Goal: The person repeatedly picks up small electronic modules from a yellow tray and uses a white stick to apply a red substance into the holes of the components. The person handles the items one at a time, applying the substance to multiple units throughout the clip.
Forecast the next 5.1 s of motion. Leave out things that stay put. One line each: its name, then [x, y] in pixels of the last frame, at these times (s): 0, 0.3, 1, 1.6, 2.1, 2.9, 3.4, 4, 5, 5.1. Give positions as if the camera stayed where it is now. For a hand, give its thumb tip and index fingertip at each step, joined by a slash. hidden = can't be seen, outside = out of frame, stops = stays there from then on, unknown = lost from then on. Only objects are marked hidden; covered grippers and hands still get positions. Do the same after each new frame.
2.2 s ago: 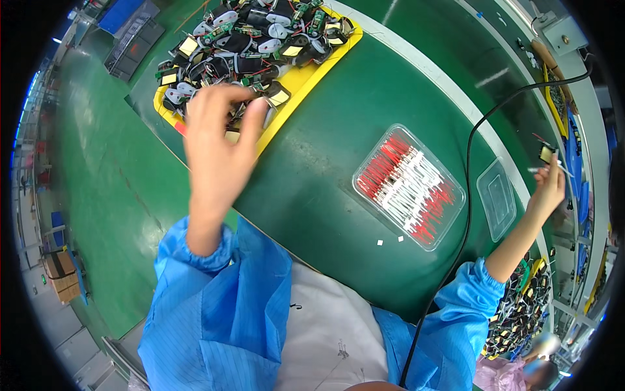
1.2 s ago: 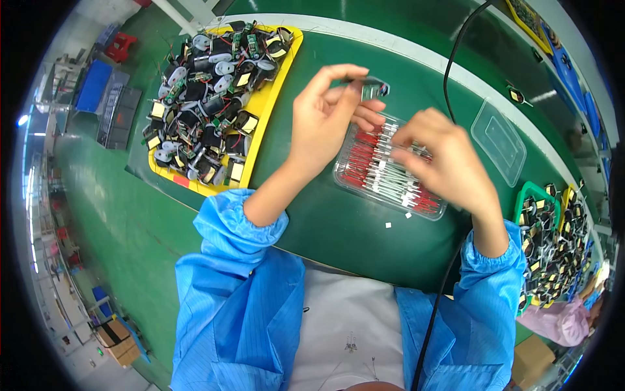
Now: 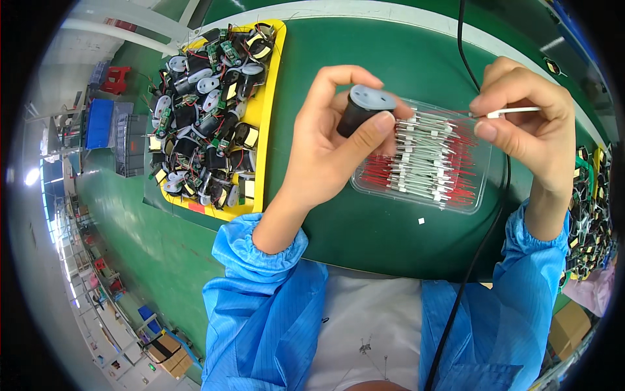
black electronic module with gray cap: [365, 108] [368, 107] [388, 125] [393, 142] [395, 148] [394, 150] [398, 146] [393, 143] stops
white stick with red wire leads: [500, 113] [483, 83] [487, 103] [490, 140] [483, 139] [472, 160] [473, 172] [469, 158] [464, 163] [464, 163]
left hand: [386, 118]/[383, 79] [348, 91]/[381, 70] [411, 157]/[394, 101] [418, 177]/[403, 120] [418, 185]/[407, 127] [416, 181]/[406, 128] [418, 186]/[413, 125] [415, 181]/[404, 120] [413, 175]/[401, 121] [412, 175]/[402, 122]
right hand: [479, 136]/[479, 107] [494, 91]/[464, 69] [499, 116]/[486, 87] [500, 150]/[496, 113] [491, 152]/[491, 121] [469, 179]/[484, 146] [467, 187]/[477, 155] [468, 175]/[479, 145] [462, 180]/[476, 150] [464, 181]/[475, 151]

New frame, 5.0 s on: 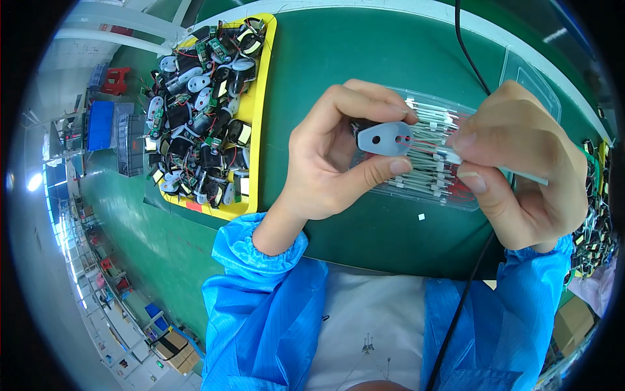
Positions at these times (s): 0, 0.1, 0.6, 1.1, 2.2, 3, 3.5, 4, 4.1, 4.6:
black electronic module with gray cap: [383, 138] [383, 138] [386, 141] [392, 150] [394, 148] [391, 152] [394, 156] [395, 162] stops
white stick with red wire leads: [463, 159] [463, 159] [464, 169] [470, 168] [464, 170] [467, 173] [460, 175] [460, 148] [458, 148] [448, 157]
left hand: [409, 171]/[393, 113] [408, 170]/[394, 114] [407, 176]/[408, 120] [409, 189]/[420, 136] [409, 188]/[420, 134] [406, 191]/[417, 137] [407, 194]/[418, 141] [406, 198]/[419, 149] [405, 198]/[419, 150] [400, 198]/[415, 143]
right hand: [461, 178]/[475, 145] [462, 179]/[474, 145] [467, 190]/[476, 152] [469, 197]/[479, 159] [458, 199]/[472, 158] [460, 197]/[474, 158] [454, 197]/[466, 162] [470, 161]/[458, 136] [467, 153]/[458, 133] [443, 165]/[447, 149]

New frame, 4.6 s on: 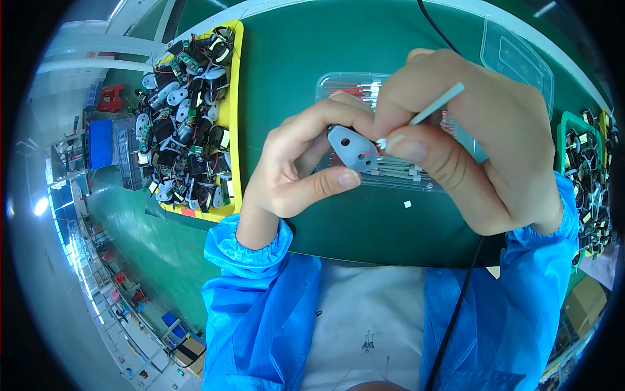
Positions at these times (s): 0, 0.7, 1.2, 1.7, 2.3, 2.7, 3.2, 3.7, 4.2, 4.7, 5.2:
black electronic module with gray cap: [352, 149] [349, 149] [351, 146] [351, 144] [330, 119] [328, 124] [328, 166] [291, 127] [321, 151] [323, 161] [338, 119]
white stick with red wire leads: [394, 135] [391, 136] [388, 128] [385, 110] [455, 130] [431, 132] [398, 156] [480, 29] [381, 88] [410, 98] [444, 65]
left hand: [361, 186]/[372, 126] [357, 191]/[369, 131] [359, 190]/[369, 128] [365, 180]/[367, 124] [360, 152]/[345, 94] [363, 160]/[354, 103] [376, 180]/[373, 170] [328, 118]/[330, 116] [361, 149]/[365, 146] [339, 155]/[352, 178] [362, 143]/[336, 85]
right hand: [388, 145]/[391, 127] [390, 139]/[392, 120] [388, 132]/[386, 118] [393, 115]/[387, 100] [456, 158]/[458, 102] [448, 151]/[444, 111] [397, 158]/[395, 147] [499, 20]/[455, 6] [400, 99]/[379, 73] [409, 115]/[392, 83] [446, 80]/[428, 51]

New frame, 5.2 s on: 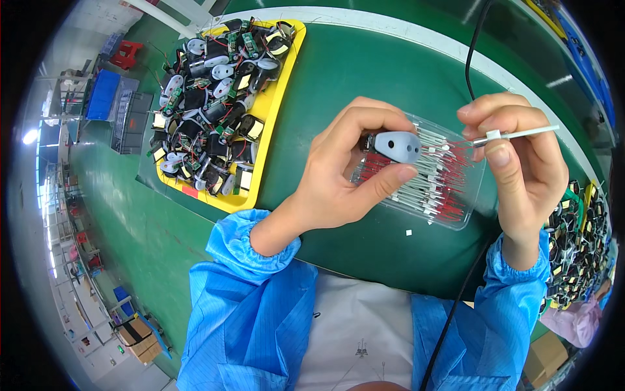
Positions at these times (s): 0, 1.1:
white stick with red wire leads: [495, 137] [469, 166]
left hand: [407, 171]/[404, 120] [409, 182]/[405, 134]
right hand: [496, 147]/[486, 123] [458, 179]/[470, 149]

